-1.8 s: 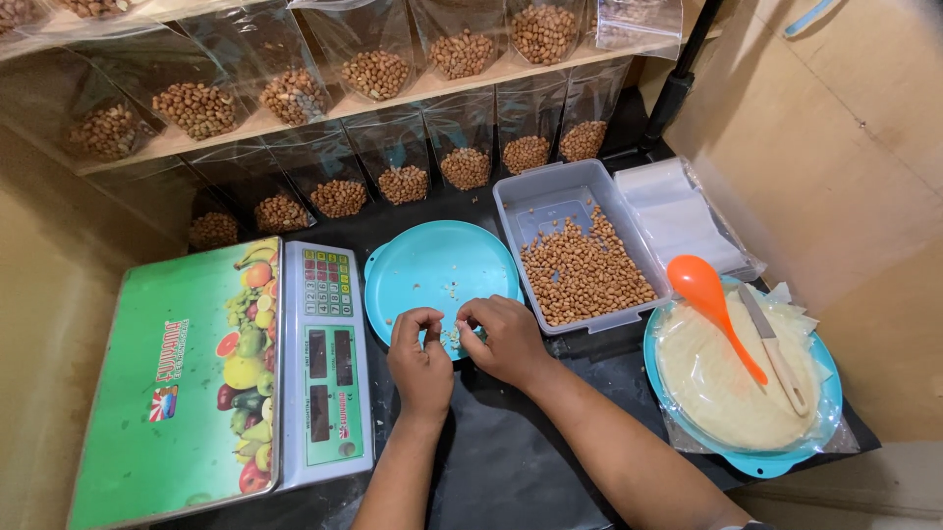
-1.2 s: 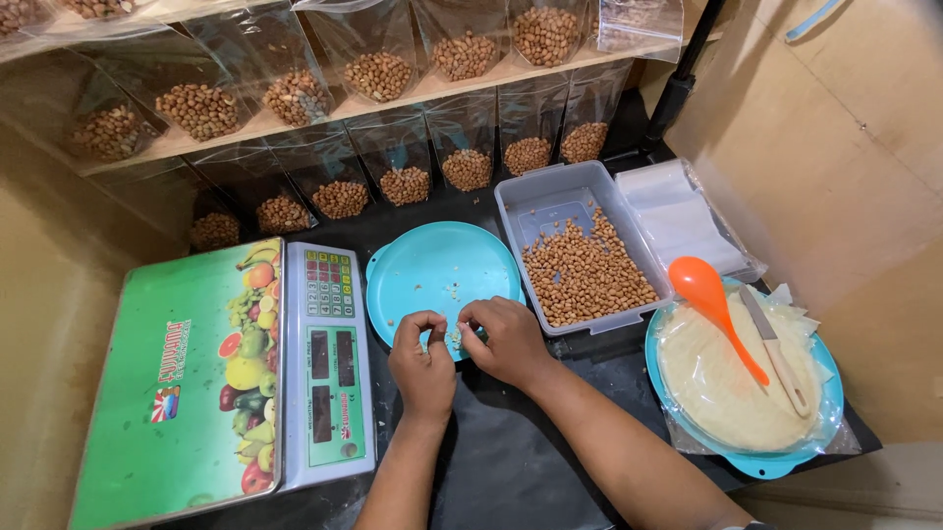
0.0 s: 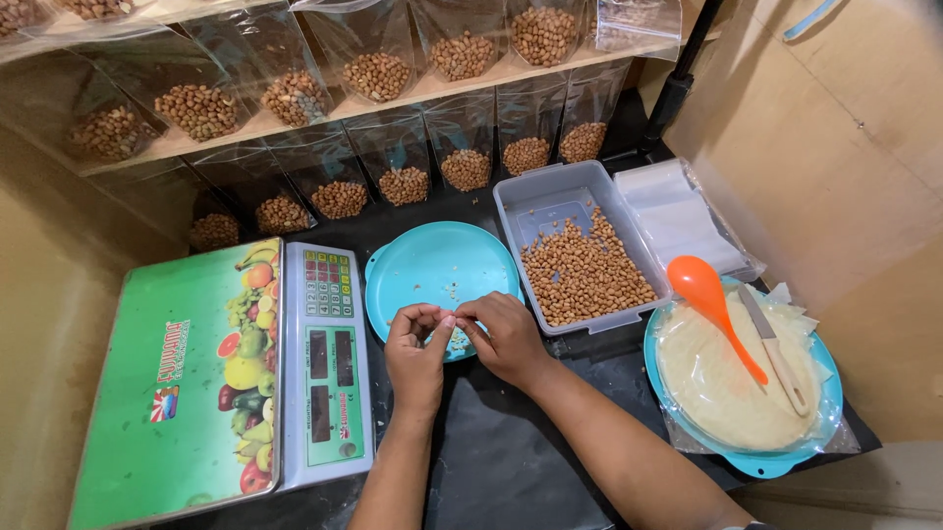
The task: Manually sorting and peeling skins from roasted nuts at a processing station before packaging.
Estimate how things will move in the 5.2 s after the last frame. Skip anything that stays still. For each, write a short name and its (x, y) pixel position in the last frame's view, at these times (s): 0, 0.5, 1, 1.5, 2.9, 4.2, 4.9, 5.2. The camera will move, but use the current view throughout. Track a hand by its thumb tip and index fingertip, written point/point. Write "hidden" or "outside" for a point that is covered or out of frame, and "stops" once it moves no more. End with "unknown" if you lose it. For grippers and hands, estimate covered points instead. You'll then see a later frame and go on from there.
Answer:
left hand: (450, 320)/(437, 311) (454, 321)/(441, 312) (453, 322)/(443, 319) (459, 323)/(445, 314) (456, 323)/(439, 336) (441, 322)/(438, 327) (448, 319)/(433, 337) (447, 322)/(437, 338)

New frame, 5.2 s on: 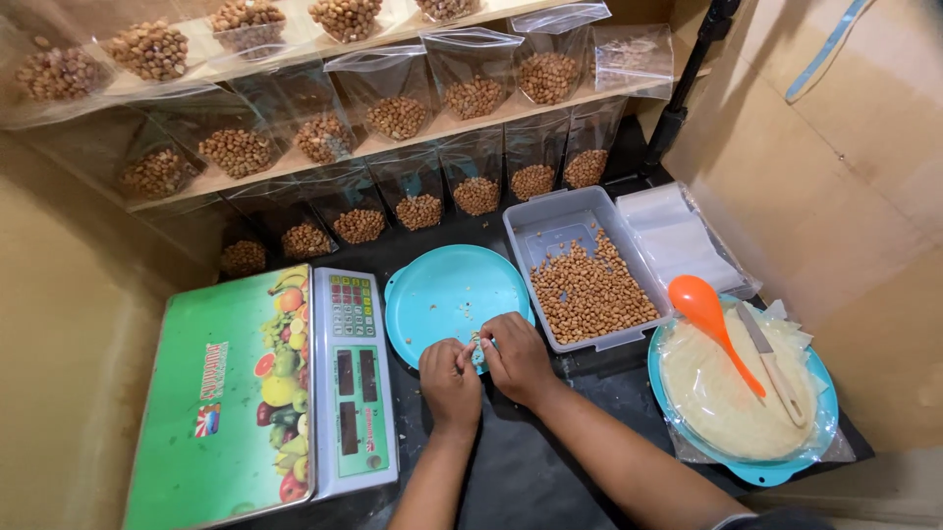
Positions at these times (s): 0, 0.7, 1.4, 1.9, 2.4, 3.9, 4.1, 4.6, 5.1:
left hand: (469, 345)/(460, 360) (457, 355)/(461, 351) (466, 359)/(470, 349) (466, 358)/(468, 349) (471, 360)/(470, 353) (473, 369)/(473, 355) (473, 369)/(472, 355) (473, 368)/(475, 356) (513, 363)/(514, 346)
right hand: (485, 341)/(487, 335) (481, 348)/(483, 340) (482, 350)/(484, 341) (482, 350)/(484, 342) (481, 352)/(482, 345) (480, 360)/(478, 349) (481, 361)/(478, 350) (483, 360)/(479, 351) (509, 362)/(498, 324)

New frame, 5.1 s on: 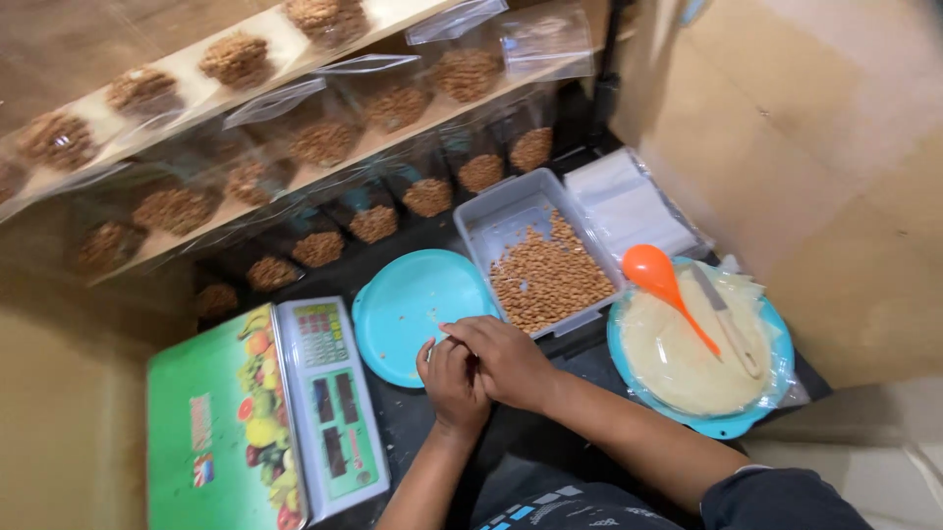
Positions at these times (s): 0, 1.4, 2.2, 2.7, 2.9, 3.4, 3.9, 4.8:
left hand: (474, 355)/(470, 340) (537, 379)/(495, 268) (273, 494)/(127, 480) (253, 500)/(105, 483) (273, 470)/(155, 431) (391, 396)/(298, 323) (481, 363)/(410, 276) (535, 270)/(540, 243)
right hand: (463, 358)/(445, 326) (627, 291)/(672, 201) (342, 423)/(283, 332) (311, 447)/(242, 363) (339, 414)/(291, 317) (493, 338)/(489, 241) (614, 268)/(675, 178) (563, 253)/(538, 240)

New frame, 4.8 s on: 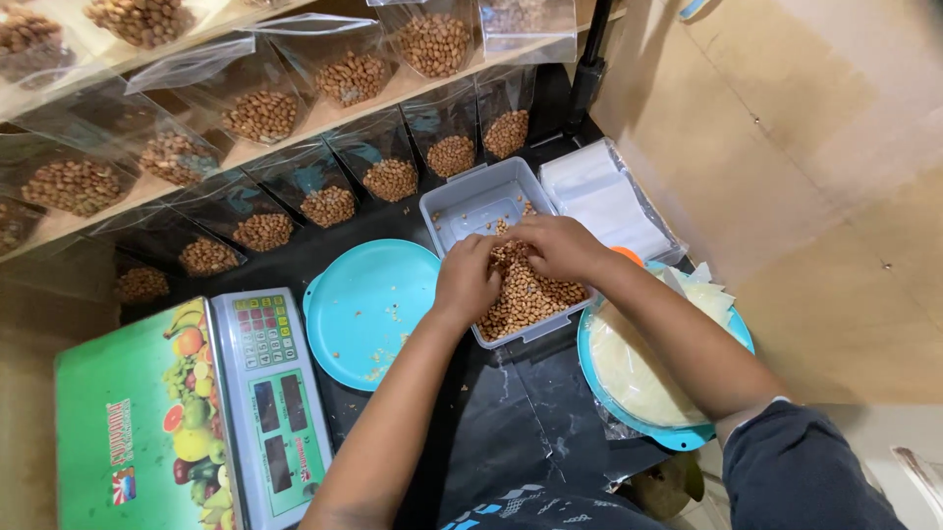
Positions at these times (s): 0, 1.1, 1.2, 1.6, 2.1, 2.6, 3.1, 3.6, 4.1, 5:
left hand: (500, 272)/(507, 243) (505, 285)/(504, 270) (504, 286)/(504, 274) (512, 288)/(507, 275) (512, 284)/(504, 274) (511, 274)/(512, 261) (510, 279)/(509, 268) (511, 277)/(511, 271) (517, 267)/(509, 271) (515, 269)/(509, 271)
right hand: (531, 254)/(505, 239) (529, 281)/(526, 274) (536, 288)/(530, 282) (531, 301)/(528, 300) (534, 304)/(524, 302) (533, 308)/(531, 302) (533, 311)/(533, 300) (529, 298)/(533, 289) (518, 273)/(524, 262) (520, 278)/(523, 265)

